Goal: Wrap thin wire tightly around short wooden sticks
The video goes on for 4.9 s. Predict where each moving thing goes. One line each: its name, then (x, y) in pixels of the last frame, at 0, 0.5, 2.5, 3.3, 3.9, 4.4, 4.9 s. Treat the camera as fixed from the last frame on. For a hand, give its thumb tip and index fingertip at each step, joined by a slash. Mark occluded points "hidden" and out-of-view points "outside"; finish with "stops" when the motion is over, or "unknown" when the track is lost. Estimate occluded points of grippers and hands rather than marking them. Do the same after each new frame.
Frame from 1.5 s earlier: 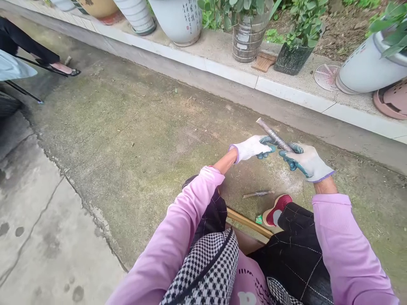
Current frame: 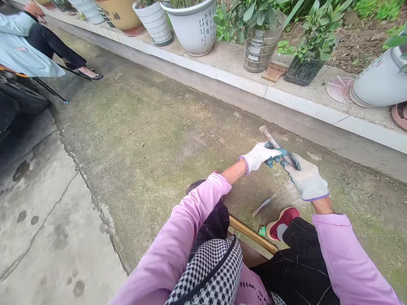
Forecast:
thick wire-wrapped wooden stick: (279, 149) (280, 150) (313, 147) (299, 172) (300, 153) (284, 178) (289, 170)
left hand: (284, 154)/(282, 153) (286, 156)/(281, 157) (283, 173)/(288, 175) (283, 170)/(283, 173) (284, 169)/(285, 171) (273, 166)/(273, 167) (273, 167)/(272, 168)
right hand: (282, 163)/(282, 159) (279, 162)/(281, 164) (306, 158)/(311, 159) unknown

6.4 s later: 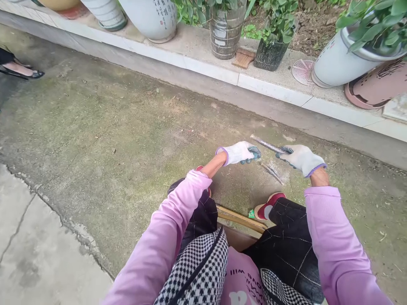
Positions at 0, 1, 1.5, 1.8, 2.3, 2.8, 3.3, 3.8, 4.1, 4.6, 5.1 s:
thick wire-wrapped wooden stick: (272, 147) (262, 165) (273, 142) (274, 131) (319, 140) (342, 178) (339, 210) (343, 228) (356, 234) (362, 215) (306, 175)
thin wire: hidden hidden hidden hidden (273, 136) (267, 159) (286, 208) (289, 220) (288, 208) (288, 191) (288, 177)
left hand: (254, 160)/(258, 160) (249, 155)/(250, 156) (258, 152)/(261, 153) (261, 152)/(264, 155) (235, 141)/(235, 140) (219, 156)/(218, 157) (242, 217)/(242, 214) (262, 227)/(255, 219) (269, 235)/(263, 225) (277, 232)/(276, 203) (280, 194)/(275, 183)
right hand: (276, 156)/(277, 156) (271, 174)/(272, 175) (276, 151)/(278, 152) (271, 145)/(270, 143) (304, 164)/(298, 150) (317, 204)/(307, 179) (322, 239)/(309, 204) (337, 257)/(316, 217) (347, 266)/(324, 223) (350, 240)/(329, 207) (297, 188)/(299, 182)

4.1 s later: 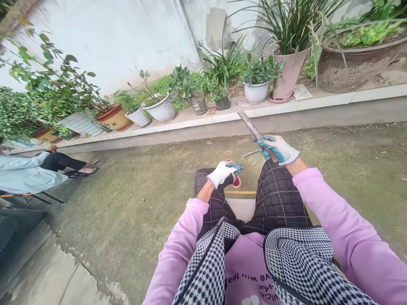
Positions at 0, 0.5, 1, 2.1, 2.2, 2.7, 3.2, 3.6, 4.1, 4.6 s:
thick wire-wrapped wooden stick: (255, 133) (262, 129) (247, 133) (244, 151) (243, 143) (235, 151) (244, 155) (240, 140) (243, 173) (239, 143)
thin wire: (241, 148) (242, 143) (242, 140) hidden hidden hidden hidden (238, 147) hidden hidden
left hand: (243, 170)/(240, 169) (246, 166)/(247, 159) (242, 149)/(244, 150) (236, 157)/(235, 157) (237, 153)/(236, 154) (235, 154)/(233, 155) (235, 159)/(237, 156) (241, 160)/(243, 162) (238, 164)/(240, 164) (240, 161)/(242, 162)
right hand: (255, 144)/(254, 142) (259, 139)/(259, 138) (245, 140)/(250, 140) (244, 150)/(246, 149) (244, 150)/(247, 148) (242, 155)/(244, 155) (251, 155)/(255, 151) (241, 145)/(246, 148) (251, 173)/(255, 171) (243, 149)/(246, 151)

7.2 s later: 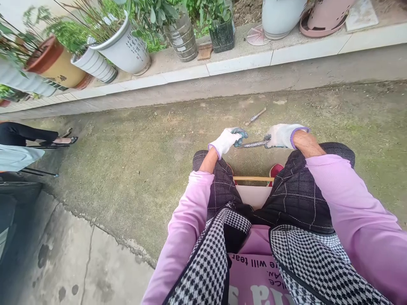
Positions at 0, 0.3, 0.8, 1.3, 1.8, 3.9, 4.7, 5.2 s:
thick wire-wrapped wooden stick: (254, 144) (260, 126) (244, 144) (253, 157) (256, 110) (262, 114) (255, 140) (253, 120)
left hand: (243, 138)/(246, 137) (248, 143)/(255, 142) (249, 144)/(248, 145) (248, 145)/(245, 147) (248, 140)/(253, 140) (245, 140)/(251, 139) (244, 138)/(246, 138) (247, 138)/(249, 140)
right hand: (268, 145)/(273, 145) (268, 133)/(273, 133) (259, 151)/(261, 148) (264, 158)/(270, 155) (259, 124)/(265, 125) (267, 125)/(271, 123) (263, 144)/(268, 142) (260, 130)/(264, 130)

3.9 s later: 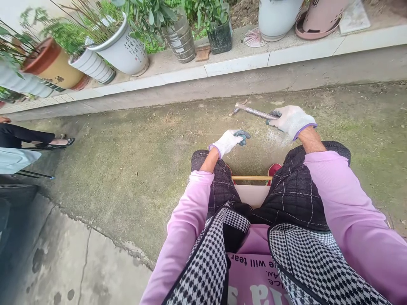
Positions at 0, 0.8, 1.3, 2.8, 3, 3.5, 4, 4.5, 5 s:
thick wire-wrapped wooden stick: (259, 114) (253, 139) (251, 119) (248, 142) (250, 151) (256, 125) (250, 130) (254, 134) (249, 125)
left hand: (243, 140)/(249, 139) (242, 137)/(244, 138) (246, 138)/(248, 140) (244, 136)/(244, 136) (243, 137)/(239, 141) (240, 142)/(248, 142) (241, 137)/(244, 137) (243, 139)/(245, 141) (244, 145)/(246, 137)
right hand: (265, 125)/(269, 123) (261, 143)/(266, 141) (258, 129)/(262, 130) (260, 150)/(261, 147) (262, 154)/(266, 153) (264, 134)/(269, 132) (260, 142)/(262, 138) (260, 139)/(267, 137) (249, 134)/(256, 133)

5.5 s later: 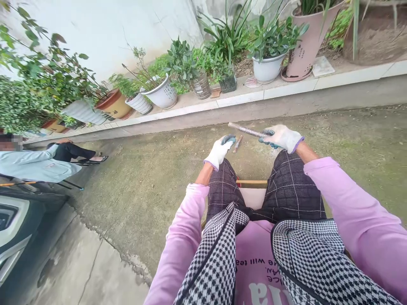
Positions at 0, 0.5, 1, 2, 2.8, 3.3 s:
thick wire-wrapped wooden stick: (253, 133) (235, 136) (222, 115) (233, 140) (232, 111) (236, 117)
left hand: (236, 140)/(236, 137) (223, 145)/(224, 139) (224, 129)/(217, 128) (227, 145)/(227, 143) (233, 123)/(231, 124) (234, 127)/(232, 129)
right hand: (259, 142)/(260, 141) (243, 135)/(239, 131) (221, 132)/(222, 132) (248, 118)/(251, 119) (242, 124)/(242, 124) (233, 116)/(237, 120)

